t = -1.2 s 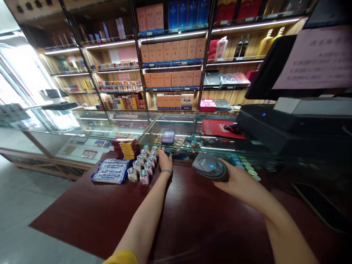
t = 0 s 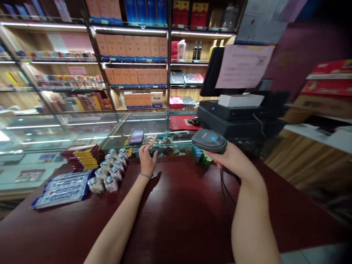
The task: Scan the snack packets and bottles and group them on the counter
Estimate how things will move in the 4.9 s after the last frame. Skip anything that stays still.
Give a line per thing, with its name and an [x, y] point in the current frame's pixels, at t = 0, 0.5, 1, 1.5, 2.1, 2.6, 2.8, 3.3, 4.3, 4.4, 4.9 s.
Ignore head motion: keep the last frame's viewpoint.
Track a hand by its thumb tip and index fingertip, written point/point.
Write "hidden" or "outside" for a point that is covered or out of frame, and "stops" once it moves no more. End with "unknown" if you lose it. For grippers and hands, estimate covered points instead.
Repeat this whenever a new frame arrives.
gray handheld barcode scanner: [210, 141] [245, 138] [246, 137] [211, 140] [156, 176] [155, 176] [158, 173] [169, 161] [187, 151] [187, 151] [201, 144]
small blue-green gum pack: hidden [202, 155] [203, 158] [157, 170] [135, 168] [135, 167] [135, 167] [136, 163] [136, 154] stops
left hand: [156, 152]/[151, 145] [199, 160]/[199, 149] [200, 161]/[201, 157] [157, 165]/[155, 160] [136, 162]/[136, 157] [135, 161]/[135, 157] [138, 163]/[135, 157] [142, 164]/[136, 158] [140, 156]/[135, 154] [140, 156]/[135, 154] [145, 154]/[135, 149]
right hand: [205, 153]/[206, 149] [236, 148]/[245, 154] [236, 148]/[245, 155] [205, 151]/[209, 151] [163, 185]/[161, 174] [161, 186]/[161, 176] [163, 182]/[163, 172] [173, 172]/[169, 159] [185, 161]/[182, 151] [185, 161]/[182, 150] [197, 156]/[199, 152]

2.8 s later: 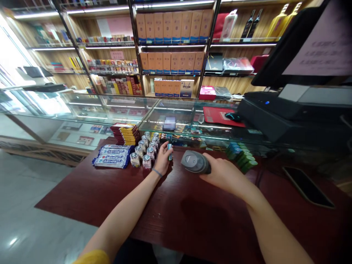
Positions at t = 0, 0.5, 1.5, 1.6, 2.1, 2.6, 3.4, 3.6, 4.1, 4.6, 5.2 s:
gray handheld barcode scanner: [196, 163] [212, 154] [238, 147] [238, 147] [263, 143] [335, 146] [349, 148] [323, 143] [222, 147] [193, 170] [194, 168]
small blue-green gum pack: [170, 152] [170, 148] [168, 139] stops
small blue-green gum pack: hidden hidden hidden hidden hidden [238, 152] [229, 149] [210, 150] [171, 153] stops
left hand: [172, 149]/[168, 143] [174, 150]/[169, 144] [171, 142]/[167, 139] [171, 143]/[167, 139] [177, 142]/[169, 134] [228, 155]/[229, 145] [230, 152]/[227, 146] [210, 148]/[204, 142] [171, 149]/[170, 144] stops
right hand: [202, 173]/[200, 163] [217, 166]/[211, 151] [234, 157]/[230, 146] [235, 157]/[230, 145] [255, 156]/[255, 151] [315, 157]/[332, 168] [324, 157]/[342, 171] [302, 154]/[320, 164] [223, 160]/[222, 148] [201, 180]/[200, 171] [201, 179]/[200, 169]

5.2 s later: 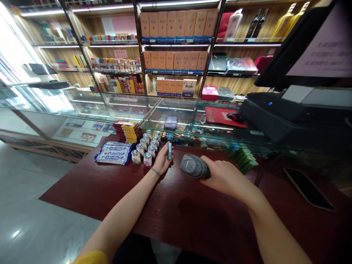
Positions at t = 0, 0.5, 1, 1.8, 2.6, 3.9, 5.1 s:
gray handheld barcode scanner: [195, 166] [212, 156] [227, 152] [231, 147] [329, 144] [294, 138] [188, 164]
small blue-green gum pack: [170, 151] [169, 148] [170, 141] stops
small blue-green gum pack: [241, 150] [241, 150] [241, 150] [241, 150] [241, 150] [207, 151] [168, 151]
left hand: [169, 147]/[170, 142] [173, 150]/[169, 145] [173, 145]/[168, 142] [174, 144]/[166, 137] [226, 153]/[226, 143] [207, 150]/[206, 143] [167, 146]/[167, 142]
right hand: [202, 177]/[201, 167] [220, 169]/[213, 155] [231, 165]/[225, 152] [233, 159]/[230, 149] [311, 155]/[324, 162] [281, 148]/[291, 153] [194, 173]/[194, 163]

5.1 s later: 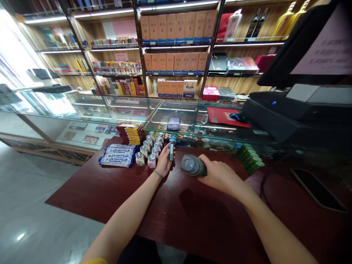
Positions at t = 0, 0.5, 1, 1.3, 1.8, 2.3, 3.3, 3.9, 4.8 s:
gray handheld barcode scanner: [193, 166] [196, 164] [207, 155] [215, 153] [223, 150] [225, 149] [342, 140] outside outside
small blue-green gum pack: [172, 153] [172, 152] [172, 149] [171, 148] [171, 144] stops
left hand: [170, 148]/[171, 143] [171, 148]/[171, 143] [176, 152]/[171, 146] [175, 150]/[169, 147] [175, 147]/[170, 145] [177, 148]/[169, 141] [235, 151]/[238, 140] [236, 154]/[243, 142] [240, 154]/[239, 151]
right hand: [200, 175]/[199, 165] [202, 175]/[201, 165] [213, 167]/[211, 155] [220, 165]/[216, 149] [226, 161]/[222, 147] [228, 160]/[226, 149] [324, 153]/[334, 158] [346, 155]/outside [340, 153]/outside

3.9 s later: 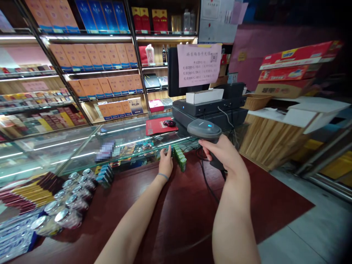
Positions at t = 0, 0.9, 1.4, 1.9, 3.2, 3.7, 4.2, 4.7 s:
gray handheld barcode scanner: [205, 130] [202, 131] [168, 140] [123, 180] [121, 188] [125, 181] [128, 177] [168, 145]
small blue-green gum pack: [169, 150] [167, 157] [131, 188] [97, 198] [99, 190] [101, 184] stops
left hand: [170, 158]/[171, 146] [170, 158]/[169, 156] [131, 185]/[130, 178] [92, 192]/[97, 182] [99, 192]/[97, 185] [102, 186]/[99, 181] [103, 186]/[93, 177] [136, 176]/[132, 166]
right hand: [199, 142]/[207, 148] [195, 142]/[204, 147] [163, 151]/[170, 153] [127, 191]/[126, 176] [127, 198]/[127, 185] [130, 193]/[130, 177] [133, 188]/[131, 173] [167, 158]/[170, 155]

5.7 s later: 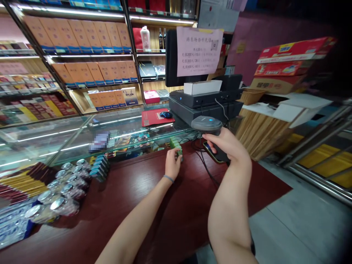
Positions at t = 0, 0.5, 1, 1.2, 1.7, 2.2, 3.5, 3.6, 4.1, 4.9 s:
gray handheld barcode scanner: [207, 125] [174, 129] [131, 166] [127, 180] [128, 177] [135, 162] [147, 150] [148, 150] [151, 147] [197, 127]
small green gum pack: [179, 153] [134, 164] [115, 173] [114, 174] [115, 174] [114, 169] [116, 157] stops
left hand: [180, 156]/[180, 150] [132, 160]/[132, 154] [115, 169]/[117, 162] [115, 169]/[117, 162] [115, 169]/[117, 162] [122, 170]/[115, 161] [121, 159]/[116, 154] [121, 159]/[116, 154] [121, 160]/[114, 153] [171, 156]/[167, 145]
right hand: [202, 136]/[209, 140] [170, 141]/[179, 145] [136, 177]/[135, 166] [133, 187]/[133, 177] [134, 185]/[134, 176] [140, 172]/[138, 161] [146, 162]/[148, 155] [147, 162]/[149, 155] [150, 160]/[152, 153] [193, 140]/[202, 142]

